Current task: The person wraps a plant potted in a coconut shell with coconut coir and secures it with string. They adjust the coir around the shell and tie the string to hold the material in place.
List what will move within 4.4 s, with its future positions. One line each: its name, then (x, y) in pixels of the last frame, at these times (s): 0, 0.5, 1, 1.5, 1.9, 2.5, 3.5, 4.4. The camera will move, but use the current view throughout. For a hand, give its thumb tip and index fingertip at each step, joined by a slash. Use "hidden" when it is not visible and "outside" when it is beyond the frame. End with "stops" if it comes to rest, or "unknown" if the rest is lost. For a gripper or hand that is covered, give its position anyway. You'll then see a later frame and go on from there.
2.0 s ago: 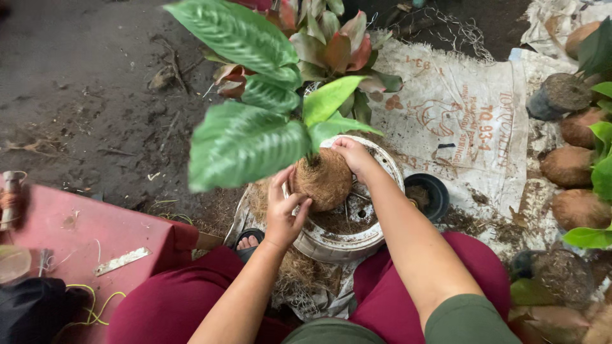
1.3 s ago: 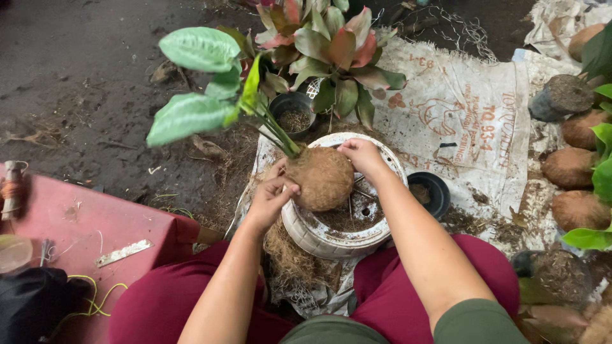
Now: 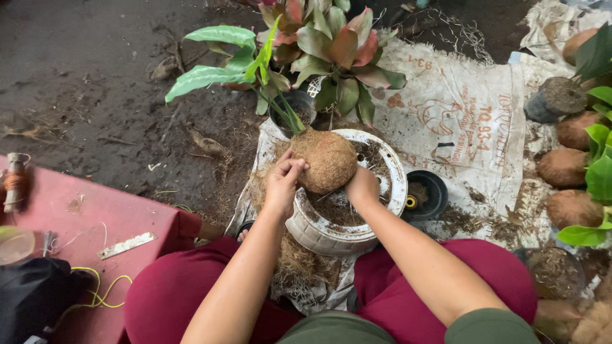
leafy plant in a coir-wrapped ball: (322, 160) (324, 156) (329, 157) (326, 161) (329, 162) (335, 163) stops
left hand: (301, 161)/(305, 168) (302, 157)/(308, 161) (311, 165)/(315, 169) (319, 172)/(321, 170) (324, 174)/(322, 172) (325, 173)/(322, 172) (321, 173)/(322, 175) (326, 173)/(326, 169)
right hand: (348, 177)/(348, 171) (330, 205)/(329, 206) (304, 204)/(309, 209) (330, 157)/(328, 162) (336, 157)/(333, 163) (361, 145)/(359, 147) (361, 147)/(360, 148) (355, 150)/(355, 150)

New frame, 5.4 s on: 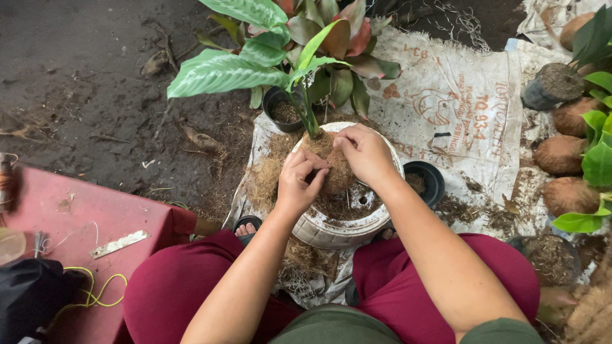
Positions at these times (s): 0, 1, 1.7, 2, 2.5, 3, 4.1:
leafy plant in a coir-wrapped ball: (327, 158) (325, 144) (354, 130) (353, 125) (370, 120) (361, 138) (356, 141)
flat metal cutter blade: (119, 244) (119, 244) (149, 251) (151, 253) (252, 188) (416, 138) (385, 146)
left hand: (325, 171)/(325, 167) (330, 165)/(322, 154) (363, 144)/(359, 147) (363, 140)/(358, 141) (378, 141)/(366, 127) (356, 150)/(350, 143) (352, 158)/(349, 154)
right hand: (339, 141)/(339, 142) (306, 186)/(301, 163) (172, 248)/(165, 236) (179, 248)/(170, 236) (288, 186)/(276, 171) (428, 140)/(430, 138) (382, 153)/(381, 148)

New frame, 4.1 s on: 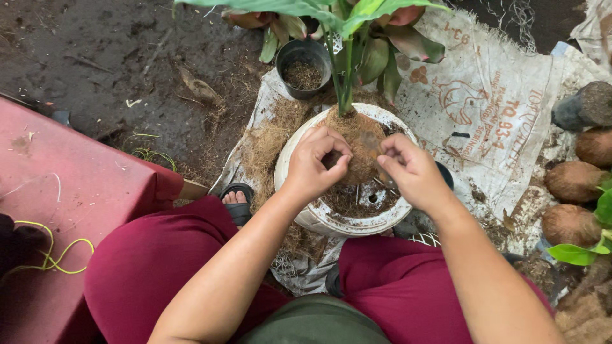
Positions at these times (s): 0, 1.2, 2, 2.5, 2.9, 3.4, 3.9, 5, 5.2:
flat metal cutter blade: (384, 155) (375, 150) (396, 160) (397, 161) hidden hidden hidden hidden hidden
left hand: (347, 161)/(344, 156) (342, 158)/(340, 156) (343, 160)/(340, 157) (345, 162)/(343, 159) (346, 164)/(344, 159) (347, 164)/(344, 160) (355, 170)/(358, 165) (356, 165)/(356, 159) (354, 163)/(352, 159)
right hand: (378, 160)/(379, 154) (389, 156)/(390, 160) (410, 165)/(408, 161) (404, 145)/(407, 136) (359, 163)/(363, 157) (366, 159)/(368, 158) (373, 151)/(375, 151) (367, 160)/(374, 156) (368, 156)/(375, 153)

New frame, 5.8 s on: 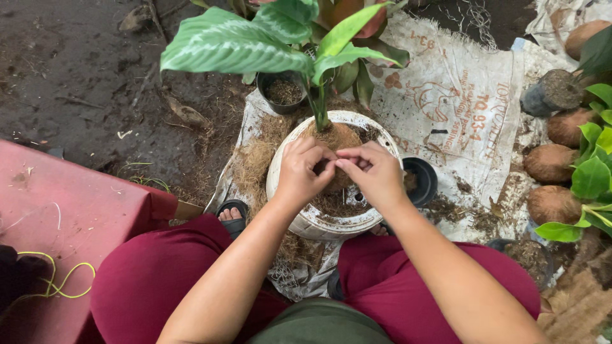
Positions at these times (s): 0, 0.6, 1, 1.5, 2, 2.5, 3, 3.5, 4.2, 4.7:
right hand: (340, 164)/(341, 153) (348, 162)/(352, 161) (349, 161)/(352, 158) (348, 163)/(351, 161) (343, 170)/(346, 167) (343, 166)/(346, 164) stops

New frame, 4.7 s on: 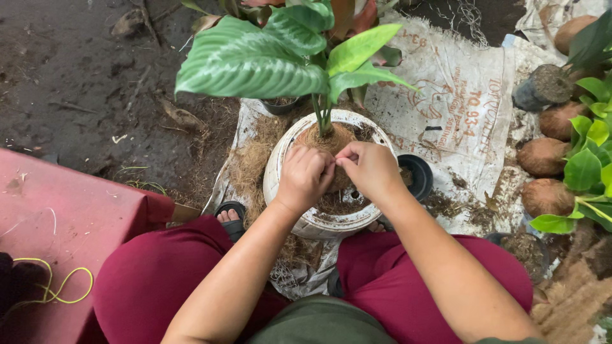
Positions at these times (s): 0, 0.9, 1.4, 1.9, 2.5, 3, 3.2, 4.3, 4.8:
leafy plant in a coir-wrapped ball: (331, 143) (332, 150) (330, 153) (329, 153) (330, 161) stops
left hand: (332, 163)/(326, 163) (330, 160)/(320, 160) (324, 155)/(313, 155) (323, 152)/(313, 150) (329, 151)/(316, 147) (332, 156)/(323, 148) (331, 158)/(323, 150) (332, 157)/(324, 151) (331, 153)/(320, 148)

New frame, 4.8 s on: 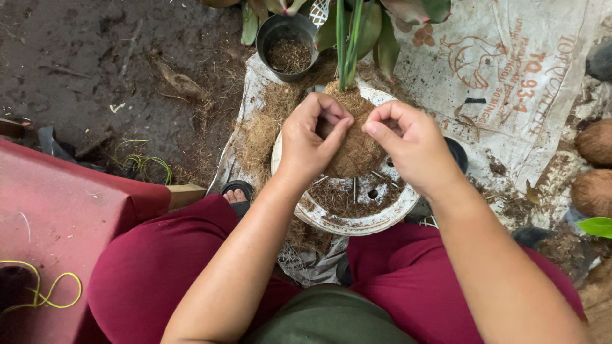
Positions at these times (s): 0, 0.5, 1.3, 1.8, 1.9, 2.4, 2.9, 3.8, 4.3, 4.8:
right hand: (367, 127)/(369, 126) (365, 121)/(378, 105) (362, 116)/(374, 101) (376, 103)/(379, 95) (365, 120)/(370, 112) (359, 125)/(365, 120) (361, 123)/(366, 121) (362, 138)/(362, 133) (374, 123)/(376, 124) (367, 117)/(367, 115)

